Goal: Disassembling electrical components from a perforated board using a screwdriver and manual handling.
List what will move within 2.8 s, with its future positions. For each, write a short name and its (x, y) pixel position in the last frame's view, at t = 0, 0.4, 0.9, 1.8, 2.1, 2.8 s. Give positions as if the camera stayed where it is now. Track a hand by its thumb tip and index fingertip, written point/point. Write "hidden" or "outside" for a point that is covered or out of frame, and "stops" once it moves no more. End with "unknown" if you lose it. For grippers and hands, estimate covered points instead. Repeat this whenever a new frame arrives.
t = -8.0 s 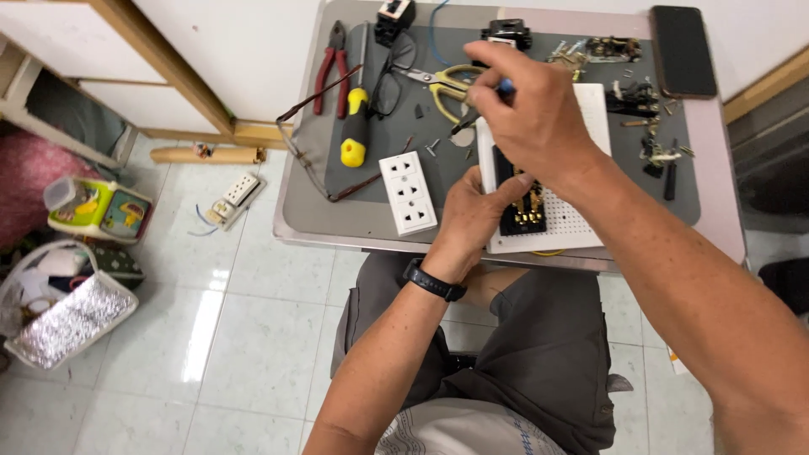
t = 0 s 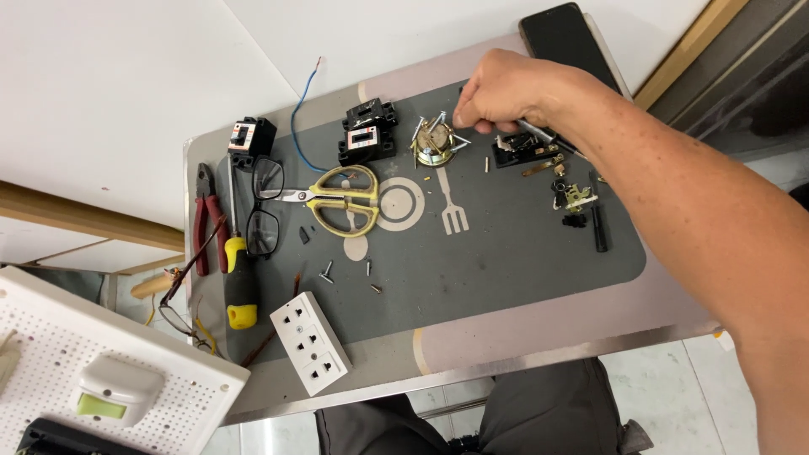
white perforated board with electrical components: hidden hidden hidden (53, 421) (38, 442) outside
small black screwdriver with blue cap: (541, 133) (531, 132) (522, 138) (415, 131) (395, 140) (347, 162)
right hand: (462, 123)/(463, 129) (454, 133)/(455, 136) (445, 121)/(445, 128) (389, 149)/(399, 145) (347, 212)/(357, 189) (353, 209)/(365, 193)

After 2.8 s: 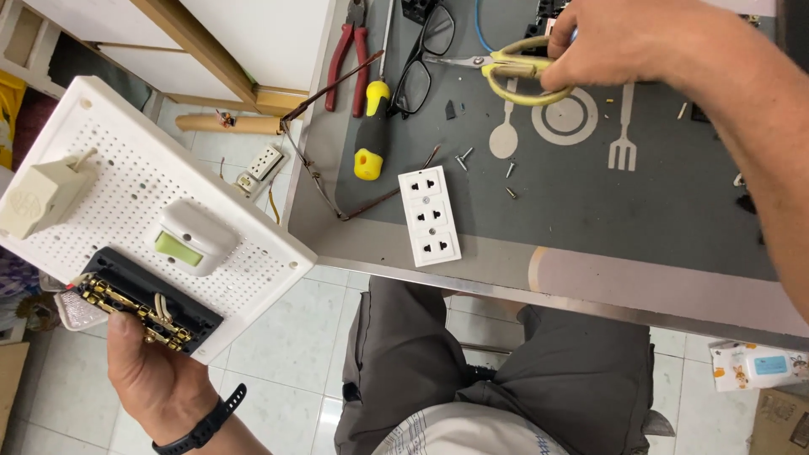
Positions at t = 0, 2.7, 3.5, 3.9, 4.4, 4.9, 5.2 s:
white perforated board with electrical components: (149, 224) (301, 250) (630, 187) (655, 196) (702, 220) (737, 429) (525, 410)
small black screwdriver with blue cap: (573, 35) hidden hidden hidden hidden outside (621, 205)
yellow-handled scissors: (509, 68) (501, 117) stops
left hand: (126, 315)/(113, 271) (275, 339)/(261, 271) (553, 237)/(539, 196) (572, 237)/(560, 193) (607, 260)/(595, 214) (596, 436)/(607, 371) (428, 450)/(450, 372)
right hand: (551, 92)/(562, 83) (547, 234)/(537, 244) (594, 213)/(595, 217) (623, 205)/(619, 211) (655, 247)/(647, 251) (752, 209)/(752, 192) (585, 213)/(582, 191)

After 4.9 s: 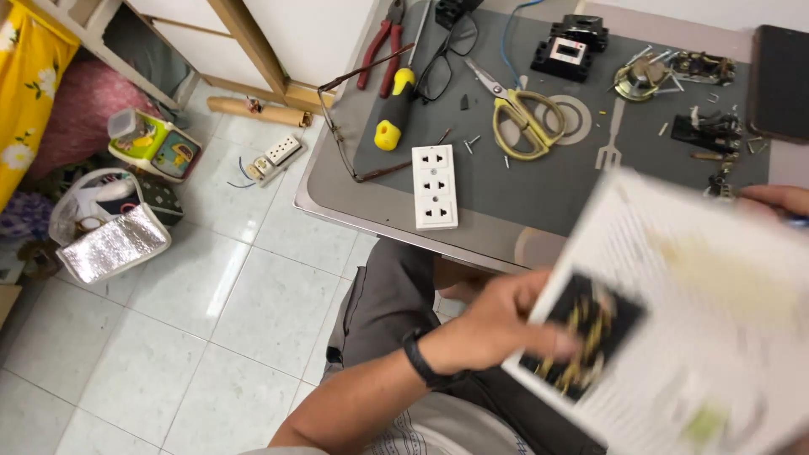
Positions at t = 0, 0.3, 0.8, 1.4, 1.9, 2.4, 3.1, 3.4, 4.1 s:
white perforated board with electrical components: (683, 335) (507, 335) (452, 310) (460, 314) (481, 316) (457, 312) (486, 331) (524, 308) (579, 272)
small black screwdriver with blue cap: (796, 222) (609, 180) hidden hidden (574, 235) (610, 252) (650, 229) (667, 219) hidden
small silver screw: (468, 147) (468, 147) (468, 147) hidden hidden hidden hidden hidden (536, 260)
left hand: (566, 340)/(582, 301) (418, 357)/(444, 304) (388, 335)/(403, 299) (401, 337)/(412, 308) (423, 328)/(436, 294) (410, 330)/(421, 293) (439, 349)/(448, 309) (468, 332)/(473, 296) (532, 307)/(517, 286)
right hand: (723, 207)/(724, 194) (578, 183)/(578, 167) (503, 152)/(500, 163) (477, 132)/(471, 145) (560, 233)/(553, 232) (593, 245)/(588, 251) (618, 249)/(627, 252) (655, 234)/(647, 224) (542, 252)/(555, 265)

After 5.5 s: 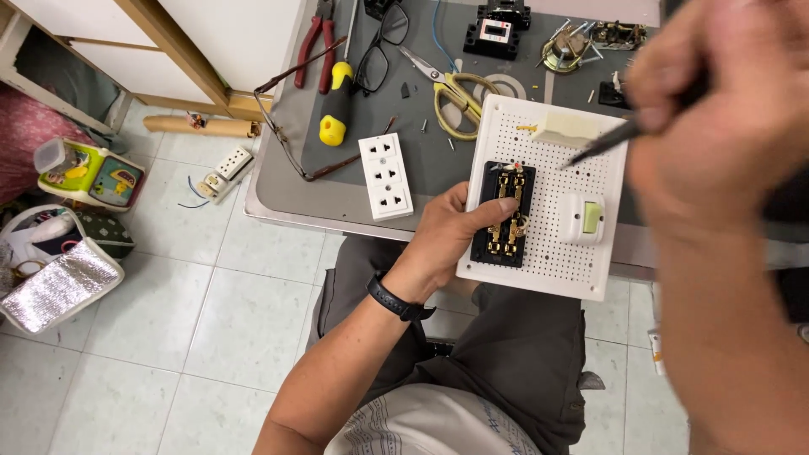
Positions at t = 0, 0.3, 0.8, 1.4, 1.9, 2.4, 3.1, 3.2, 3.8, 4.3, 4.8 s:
white perforated board with electrical components: (544, 196) (539, 195) (539, 195) (535, 188) (528, 190) (524, 188) (523, 188) (522, 188) (523, 187) (525, 191) (523, 269)
small black screwdriver with blue cap: (626, 130) (560, 130) (548, 132) (535, 131) (508, 149) (514, 143) (507, 149) (509, 148) (517, 145) (521, 143) (508, 206)
small silver screw: hidden (493, 167) (491, 166) (479, 160) (475, 163) (468, 163) (469, 165) (467, 165) (468, 164) (470, 166) (481, 234)
left hand: (511, 203)/(502, 198) (509, 202)/(504, 193) (508, 200)/(504, 192) (497, 197)/(493, 189) (491, 199)/(489, 189) (490, 198)/(487, 188) (490, 200)/(485, 190) (489, 199)/(484, 190) (490, 201)/(483, 191) (491, 203)/(484, 194) (497, 271)/(495, 261)
right hand: (709, 8)/(692, 47) (631, 38)/(617, 3) (609, 46)/(591, 16) (560, 91)/(550, 52) (518, 122)/(509, 97) (518, 124)/(527, 79) (506, 138)/(512, 82) (518, 148)/(504, 86) (523, 146)/(530, 85) (531, 131)/(532, 109) (508, 199)/(504, 171)

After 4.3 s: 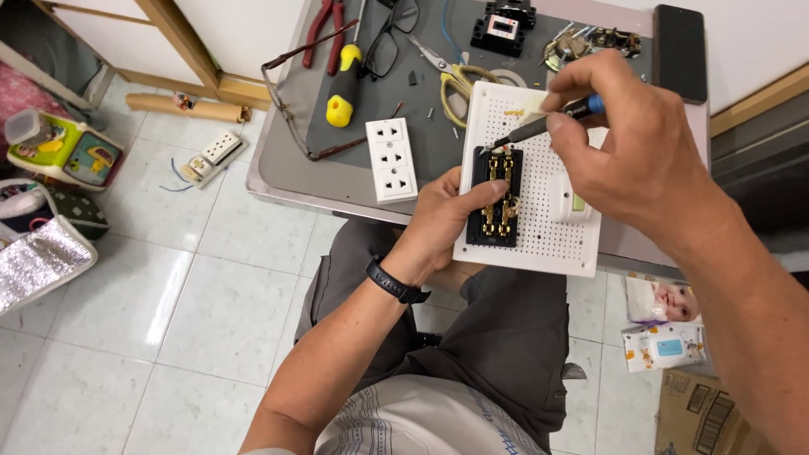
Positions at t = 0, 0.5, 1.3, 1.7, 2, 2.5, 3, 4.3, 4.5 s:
white perforated board with electrical components: (535, 178) (528, 253) (516, 250) stops
small black screwdriver with blue cap: (541, 126) (524, 187) (541, 216) (530, 214) (526, 204) (525, 205) (514, 207) (499, 216) (511, 221)
small silver screw: (483, 152) (489, 219) (480, 227) stops
left hand: (501, 188)/(493, 180) (504, 255)/(500, 246) (494, 257)/(492, 253) stops
right hand: (552, 115)/(554, 94) (524, 180)/(521, 154) (546, 221)/(553, 197) (537, 224)/(542, 206) (526, 197)/(545, 188) (523, 208)/(532, 176) (519, 213)/(512, 180) (499, 198)/(508, 188) (519, 224)/(513, 189)

